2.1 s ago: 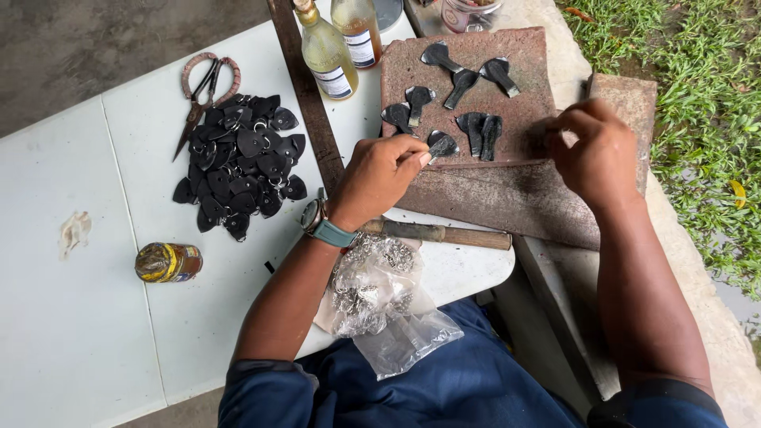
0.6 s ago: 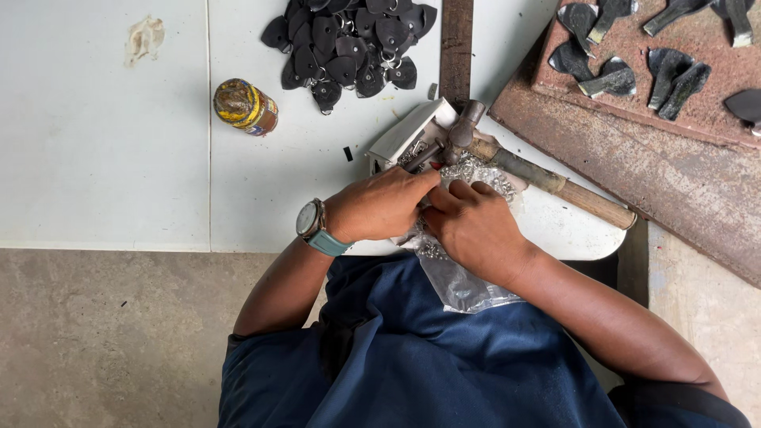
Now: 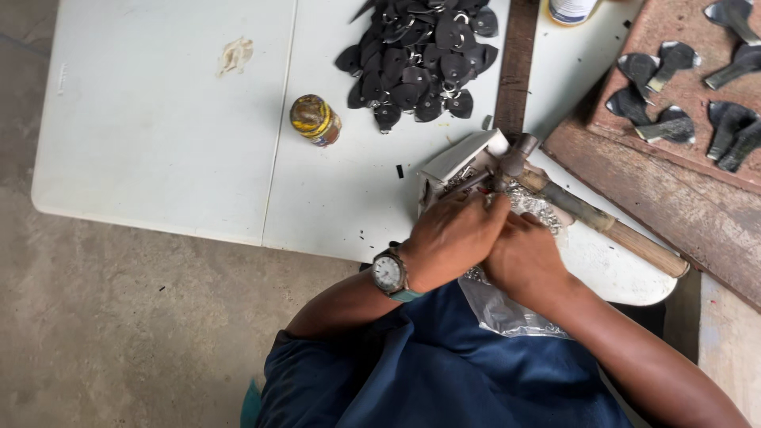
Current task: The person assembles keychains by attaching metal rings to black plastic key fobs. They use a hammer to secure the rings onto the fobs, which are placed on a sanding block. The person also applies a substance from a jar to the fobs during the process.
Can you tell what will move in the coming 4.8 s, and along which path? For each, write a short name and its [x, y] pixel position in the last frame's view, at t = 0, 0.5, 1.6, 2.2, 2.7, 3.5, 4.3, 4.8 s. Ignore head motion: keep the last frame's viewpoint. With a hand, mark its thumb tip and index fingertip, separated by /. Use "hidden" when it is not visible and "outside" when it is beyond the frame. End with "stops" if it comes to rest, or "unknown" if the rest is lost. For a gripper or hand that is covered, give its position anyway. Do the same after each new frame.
black key fob: [674, 61] [674, 61] [677, 53] [695, 48] [710, 87] [732, 95] [725, 106] [722, 120]
small metal ring: hidden hidden [689, 164] outside outside outside [754, 113] [756, 131]
left hand: [487, 213]/[490, 200] [521, 198]/[516, 182] [660, 71]/[671, 51] [706, 50]/[716, 20] [720, 88]/[719, 54] [756, 106]/[754, 95] [750, 108]/[734, 115] [734, 118]/[733, 129]
right hand: [485, 251]/[488, 243] [488, 244]/[492, 235] [688, 174]/[681, 161] outside outside outside outside [734, 149]/outside

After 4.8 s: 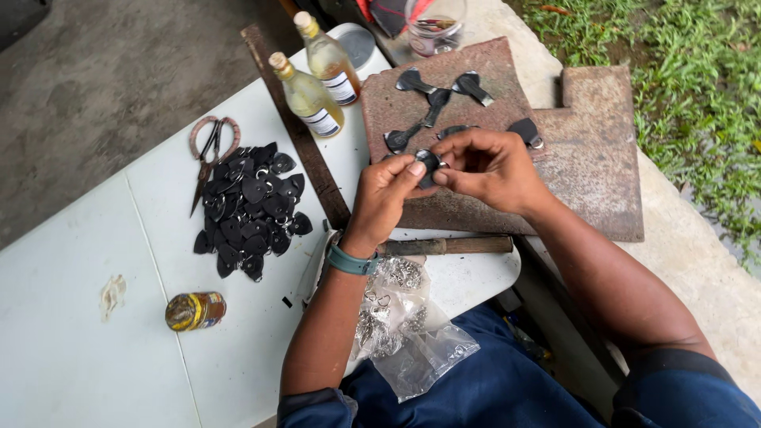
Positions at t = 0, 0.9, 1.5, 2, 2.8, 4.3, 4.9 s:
black key fob: [426, 166] [432, 180] [435, 183] [428, 173] [420, 197] [513, 151] [511, 136]
black key fob: [471, 87] [471, 87] [471, 87] [471, 87] [471, 87] [477, 99] [332, 239]
small metal ring: [442, 165] hidden hidden hidden hidden [532, 154] [528, 146]
left hand: [421, 166]/[434, 169] [412, 172]/[429, 178] [417, 176]/[433, 187] [416, 188]/[425, 173] [423, 203]/[420, 198] [478, 100]/[469, 95] [333, 242]/[327, 234]
right hand: [439, 182]/[435, 150] [450, 187]/[455, 152] [445, 188]/[453, 160] [451, 179]/[444, 157] [439, 212]/[442, 201] [512, 156]/[503, 141] [394, 288]/[386, 285]

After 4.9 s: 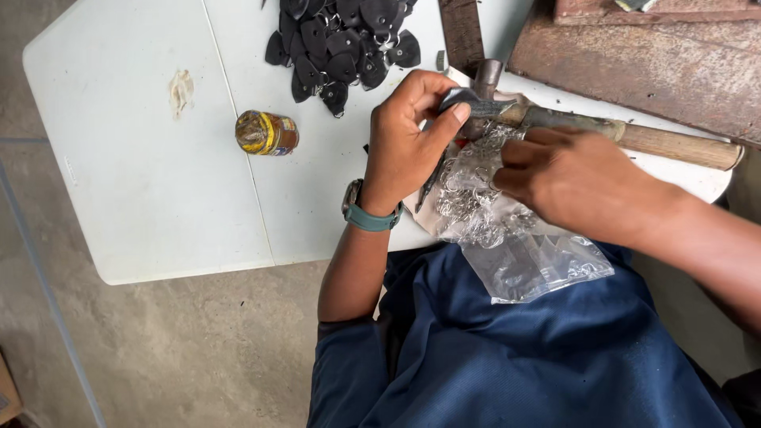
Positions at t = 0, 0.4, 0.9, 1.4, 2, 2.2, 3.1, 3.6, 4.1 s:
black key fob: [466, 105] [434, 121] [467, 126] [491, 126] [497, 121] [501, 122] [503, 121] [504, 119] [504, 127]
small metal ring: hidden hidden [543, 120] [539, 123] [543, 119] [540, 123] [527, 123] hidden hidden
left hand: [463, 107]/[456, 92] [434, 123]/[427, 106] [455, 122]/[452, 101] [475, 120]/[476, 94] [485, 118]/[488, 99] [490, 121]/[491, 101] [504, 117]/[495, 108] [487, 103]/[505, 106] [489, 107]/[504, 117]
right hand: [520, 191]/[509, 183] [501, 191]/[495, 178] [569, 115]/[555, 101] [609, 113]/[544, 101] [546, 144]/[531, 102] [530, 148]/[525, 111] [553, 127]/[537, 97] [530, 131]/[534, 93] [524, 136]/[540, 101]

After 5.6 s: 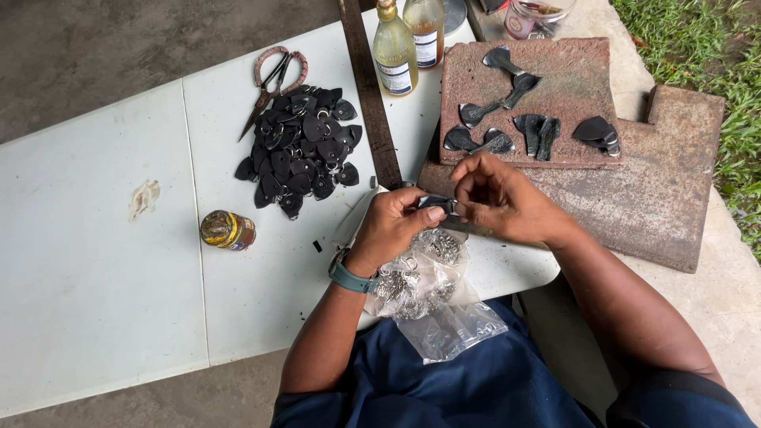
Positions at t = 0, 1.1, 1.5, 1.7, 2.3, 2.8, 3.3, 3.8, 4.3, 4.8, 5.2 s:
black key fob: [435, 204] [487, 236] [539, 186] [629, 100] [595, 124] stops
black key fob: [521, 87] [521, 87] [521, 87] [521, 87] [544, 92] [528, 106] [459, 146] [393, 197] [381, 211] [408, 213] [413, 214]
small metal ring: [453, 207] [514, 240] hidden hidden hidden hidden [604, 137] stops
left hand: [441, 211]/[443, 208] [487, 232]/[477, 229] [531, 191]/[522, 181] [548, 112]/[532, 103] [543, 93]/[539, 75] [538, 111]/[531, 73] [443, 146]/[443, 139] [373, 202]/[372, 187] [356, 220]/[354, 205] [383, 222]/[382, 213] [387, 223]/[386, 214]
right hand: [456, 213]/[457, 186] [499, 238]/[511, 233] [573, 194]/[562, 176] [639, 107]/[639, 93] [633, 98]/[642, 74] [556, 105]/[555, 83] [473, 177]/[465, 157] [434, 249]/[433, 241] [416, 265]/[412, 258] [446, 211]/[437, 203] [456, 216]/[431, 201]

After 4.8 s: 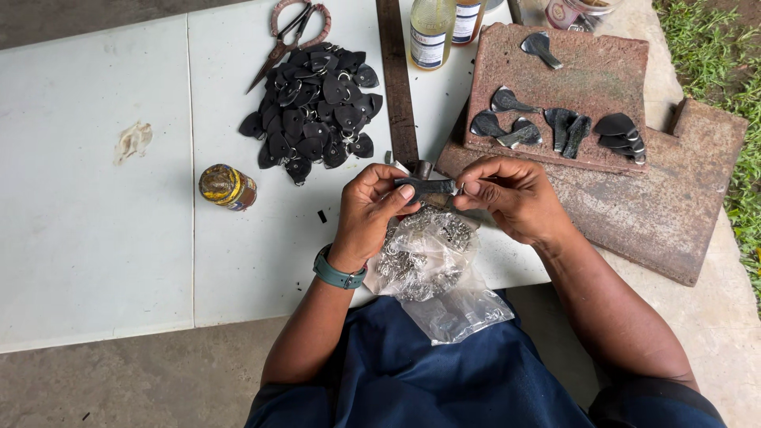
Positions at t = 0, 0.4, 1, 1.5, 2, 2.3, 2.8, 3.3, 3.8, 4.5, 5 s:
black key fob: [423, 188] [428, 189] [431, 187] [429, 188] [430, 188] [418, 197] [418, 201] [418, 198] [426, 208] [430, 207] [426, 201]
left hand: [409, 189]/[407, 180] [414, 190]/[412, 181] [418, 189]/[415, 182] [415, 190]/[412, 183] [420, 190]/[417, 178] [436, 197]/[435, 188] [438, 200]/[437, 193] [437, 197]/[440, 189] [443, 209]/[446, 188] [446, 209]/[446, 192] [433, 205]/[431, 191]
right hand: [476, 186]/[467, 176] [486, 192]/[462, 173] [461, 201]/[455, 175] [461, 200]/[458, 181] [463, 203]/[458, 184] [462, 203]/[458, 185] [459, 209]/[454, 190] [458, 210]/[454, 192] [463, 206]/[458, 186] [461, 209]/[455, 191] [455, 214]/[452, 193]

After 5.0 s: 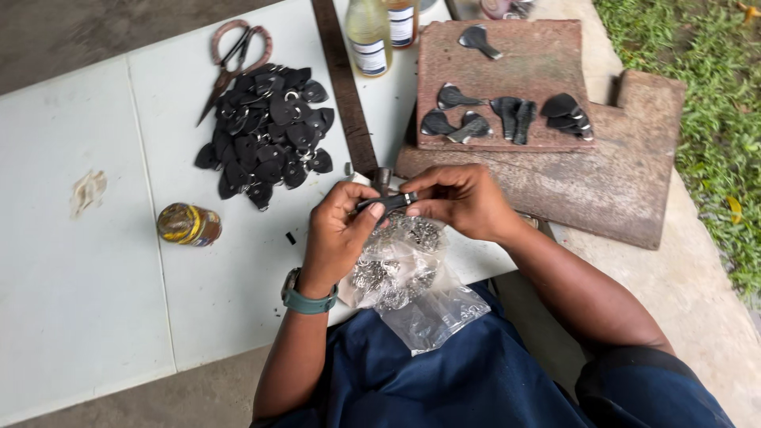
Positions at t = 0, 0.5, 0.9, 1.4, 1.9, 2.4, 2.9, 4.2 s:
black key fob: [383, 203] [396, 200] [403, 196] [401, 198] [400, 201] [395, 188] [431, 193] [573, 97]
black key fob: [477, 40] [477, 40] [477, 40] [477, 40] [477, 40] [477, 40] [477, 40] [498, 59]
small metal ring: [408, 199] [408, 197] hidden hidden hidden [412, 184] [447, 193] [594, 102]
left hand: [387, 208]/[383, 193] [391, 196]/[394, 190] [395, 193]/[401, 188] [387, 189]/[398, 199] [386, 191]/[397, 201] [382, 185]/[397, 186] [438, 197]/[434, 185] [496, 56]/[491, 46]
right hand: [412, 213]/[405, 192] [427, 200]/[408, 183] [418, 199]/[414, 177] [419, 203]/[417, 177] [418, 205]/[418, 181] [422, 199]/[419, 180] [450, 202]/[451, 169] [562, 111]/[569, 96]

